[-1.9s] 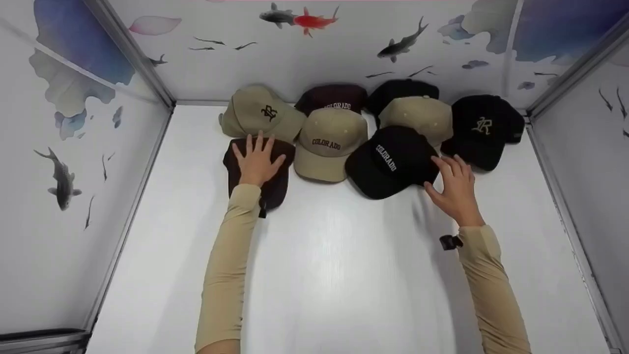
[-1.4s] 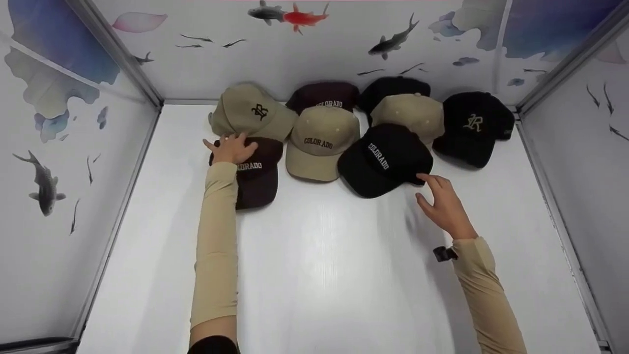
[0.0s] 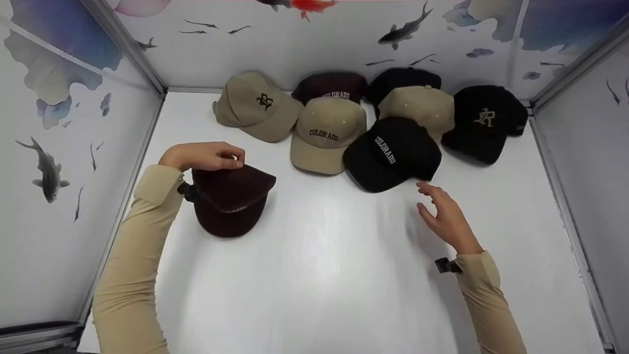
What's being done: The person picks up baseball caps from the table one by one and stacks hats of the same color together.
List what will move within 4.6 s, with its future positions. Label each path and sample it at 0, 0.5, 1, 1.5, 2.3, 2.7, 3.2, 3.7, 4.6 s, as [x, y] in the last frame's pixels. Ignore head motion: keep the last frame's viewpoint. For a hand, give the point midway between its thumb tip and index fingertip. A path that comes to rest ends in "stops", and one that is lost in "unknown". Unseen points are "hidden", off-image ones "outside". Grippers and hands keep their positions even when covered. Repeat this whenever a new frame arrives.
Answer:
maroon COLORADO cap: [232, 197] [241, 203] stops
black COLORADO cap: [392, 154] [392, 154] [392, 154] [392, 154] [389, 157] [391, 158] [367, 173] [332, 213] [329, 206]
left hand: [245, 169] [251, 161] [264, 159] [277, 160] [295, 185] [297, 185] [293, 184] [289, 187] [301, 201]
right hand: [420, 195] [420, 201] [419, 206] [440, 165] [424, 135] [411, 137] [380, 159] [339, 188] [335, 163]

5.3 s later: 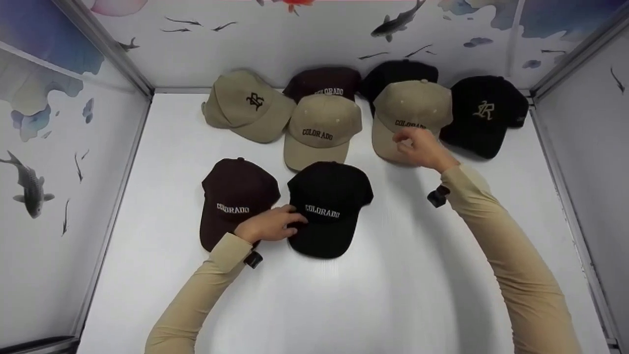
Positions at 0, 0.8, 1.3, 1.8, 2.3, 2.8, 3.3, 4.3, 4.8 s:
black cap with gold R: [484, 114] [484, 114] [484, 114] [482, 114] [482, 112] [483, 117] [481, 121] [479, 139] [478, 149]
left hand: [306, 227] [319, 235] stops
right hand: [400, 145] [484, 133] [485, 113] [486, 120] [481, 117] [480, 129] [486, 116] unknown

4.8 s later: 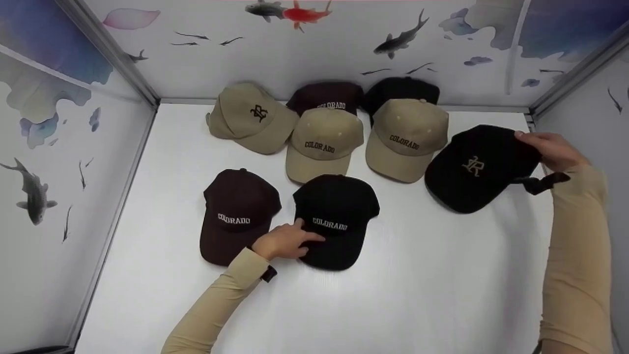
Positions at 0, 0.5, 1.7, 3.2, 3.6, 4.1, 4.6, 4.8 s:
black cap with gold R: [479, 166] [488, 148] [386, 229] [334, 222] stops
left hand: [320, 245] [322, 244] [300, 227] [315, 248] stops
right hand: [514, 140] [509, 127] [400, 211] [344, 173] [346, 174] [388, 137] [419, 115] [422, 115]

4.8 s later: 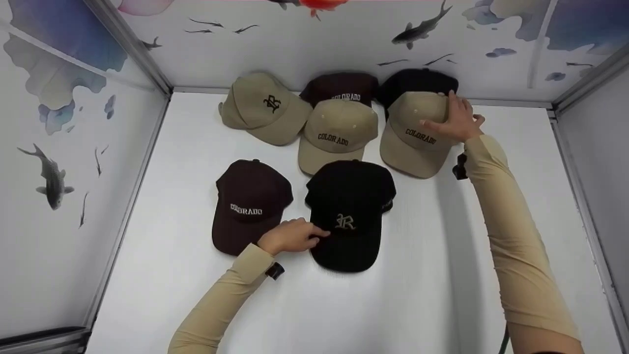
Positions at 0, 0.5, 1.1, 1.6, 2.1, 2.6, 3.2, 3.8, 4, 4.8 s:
beige COLORADO cap: [420, 134] [418, 148] [449, 149] [443, 205] [436, 203] stops
beige COLORADO cap: [336, 138] [336, 138] [336, 138] [336, 138] [336, 138] [336, 138] [336, 138] [339, 138] [340, 139] [343, 120]
left hand: [329, 238] [328, 237] [328, 237] [328, 237] [325, 233] [331, 175] [347, 119] [347, 112] [346, 118] [360, 111]
right hand: [440, 108] [433, 124] [463, 141] [453, 181] [454, 168] [498, 168] [526, 198] [508, 214] [506, 217] [511, 228]

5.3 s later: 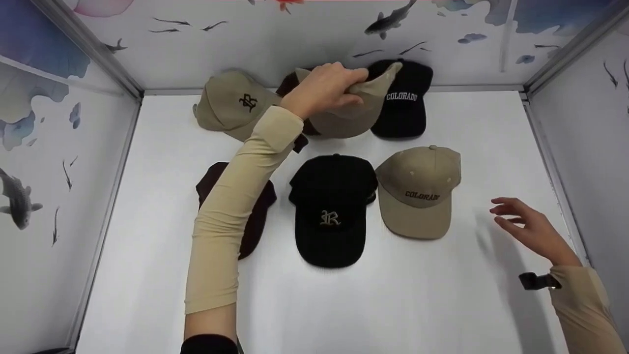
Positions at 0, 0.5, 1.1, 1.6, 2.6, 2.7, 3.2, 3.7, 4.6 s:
beige COLORADO cap: [347, 105] [398, 132] [422, 195] [423, 201] stops
beige cap with black R: [239, 105] [239, 105] [239, 105] [239, 105] [239, 105] [239, 105] [239, 105] [242, 105] [250, 114]
left hand: [363, 100] [410, 123] [454, 175] [454, 176] [427, 150] [419, 145] [350, 118] [294, 126] [304, 142]
right hand: [495, 211] [508, 214] [509, 220] [505, 221] [487, 226] [485, 226] [473, 222] [468, 225] [468, 227]

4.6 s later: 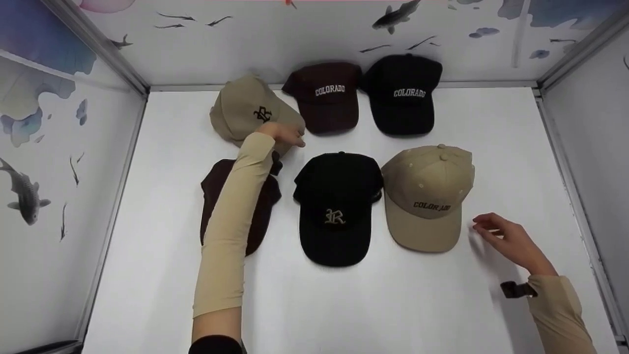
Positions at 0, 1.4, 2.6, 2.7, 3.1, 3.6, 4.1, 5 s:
beige cap with black R: [255, 111] hidden [296, 105] [304, 103] [335, 110] [393, 154] [437, 217] [429, 211]
right hand: [476, 227] [479, 236] [474, 180] [471, 174] [478, 171] [515, 168] [532, 162] [524, 171]

